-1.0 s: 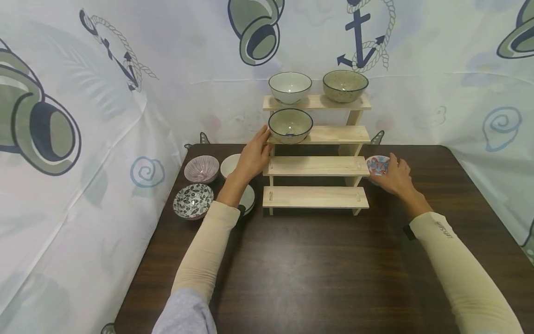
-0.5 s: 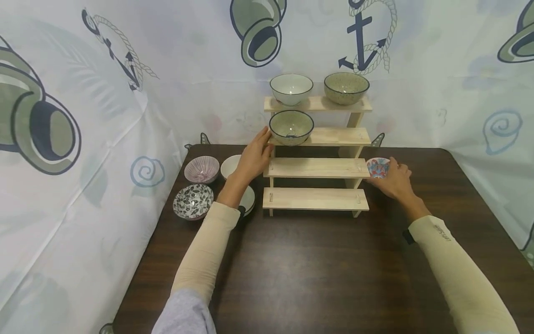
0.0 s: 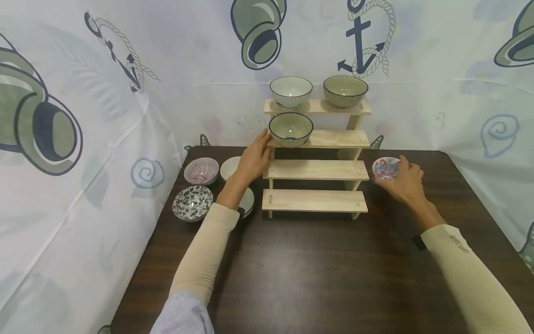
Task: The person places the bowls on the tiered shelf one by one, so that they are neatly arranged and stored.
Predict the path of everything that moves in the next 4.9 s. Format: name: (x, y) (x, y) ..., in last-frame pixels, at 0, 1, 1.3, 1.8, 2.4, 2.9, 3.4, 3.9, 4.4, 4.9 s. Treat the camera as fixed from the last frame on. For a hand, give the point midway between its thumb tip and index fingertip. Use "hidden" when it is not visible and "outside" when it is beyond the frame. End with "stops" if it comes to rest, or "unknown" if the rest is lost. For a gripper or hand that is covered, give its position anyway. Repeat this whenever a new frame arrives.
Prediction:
red and blue floral bowl: (389, 170) (407, 163) (408, 160) (402, 159) (388, 151) (372, 142) (362, 136) (354, 129) (349, 127) (345, 127)
right hand: (381, 167) (400, 156) (401, 153) (395, 151) (380, 140) (363, 133) (352, 127) (343, 121) (337, 122) (333, 126)

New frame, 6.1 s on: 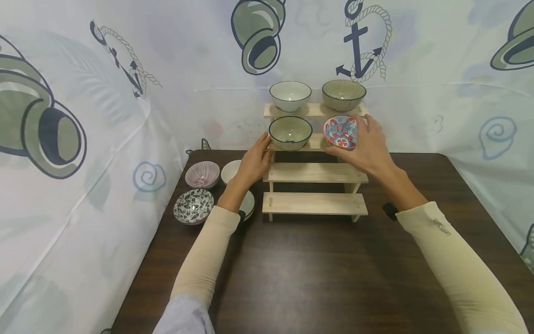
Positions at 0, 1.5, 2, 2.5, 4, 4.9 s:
white bowl with dark brown rim: (240, 205) (240, 205) (240, 205) (240, 205) (233, 205) (228, 188)
left hand: (265, 142) (265, 142) (257, 147) (240, 181) (233, 203) (228, 188)
right hand: (333, 132) (353, 164) stops

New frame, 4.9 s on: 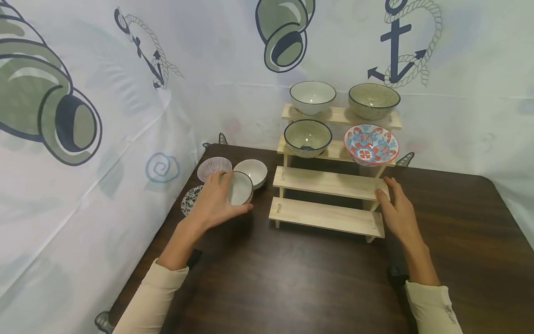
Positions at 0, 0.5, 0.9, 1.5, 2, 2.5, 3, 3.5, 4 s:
white bowl with dark brown rim: (235, 189) (235, 181) (233, 177) (238, 175) (243, 178) (254, 178) (270, 181) (283, 185) (294, 186)
left hand: (236, 188) (235, 178) (233, 174) (238, 172) (245, 177) (257, 177) (272, 179) (285, 183) (295, 184)

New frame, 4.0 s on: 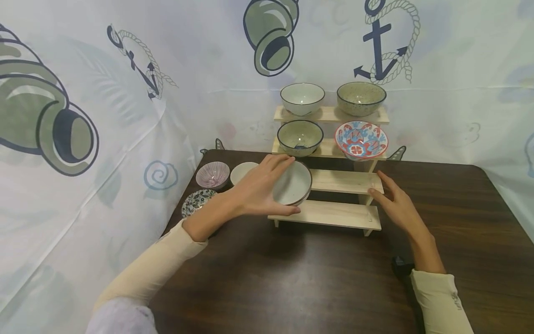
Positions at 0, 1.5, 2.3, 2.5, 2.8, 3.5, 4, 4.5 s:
white bowl with dark brown rim: (289, 184) (317, 190) (327, 188) (330, 188) (335, 189) (345, 190) (350, 188) (353, 185)
left hand: (290, 182) (317, 190) (327, 188) (330, 188) (335, 188) (345, 190) (348, 190) (352, 187)

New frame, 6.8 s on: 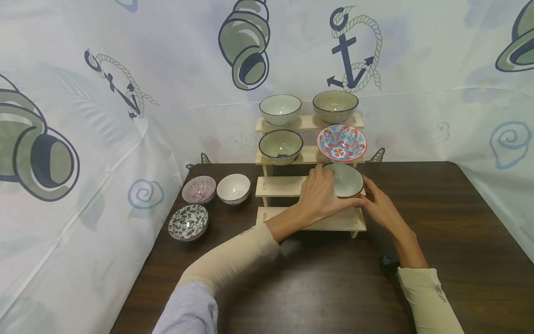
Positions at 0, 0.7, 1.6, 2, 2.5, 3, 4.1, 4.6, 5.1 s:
left hand: (339, 187) (325, 185) (307, 195) (299, 197) (287, 198) (278, 197) (256, 190) (249, 189) (242, 187)

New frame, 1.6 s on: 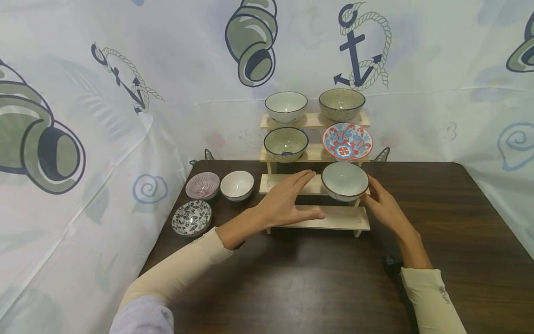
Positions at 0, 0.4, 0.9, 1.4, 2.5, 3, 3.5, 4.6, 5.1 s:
left hand: (312, 193) (303, 195) (291, 196) (282, 194) (260, 187) (253, 186) (246, 184) (243, 182) (241, 182)

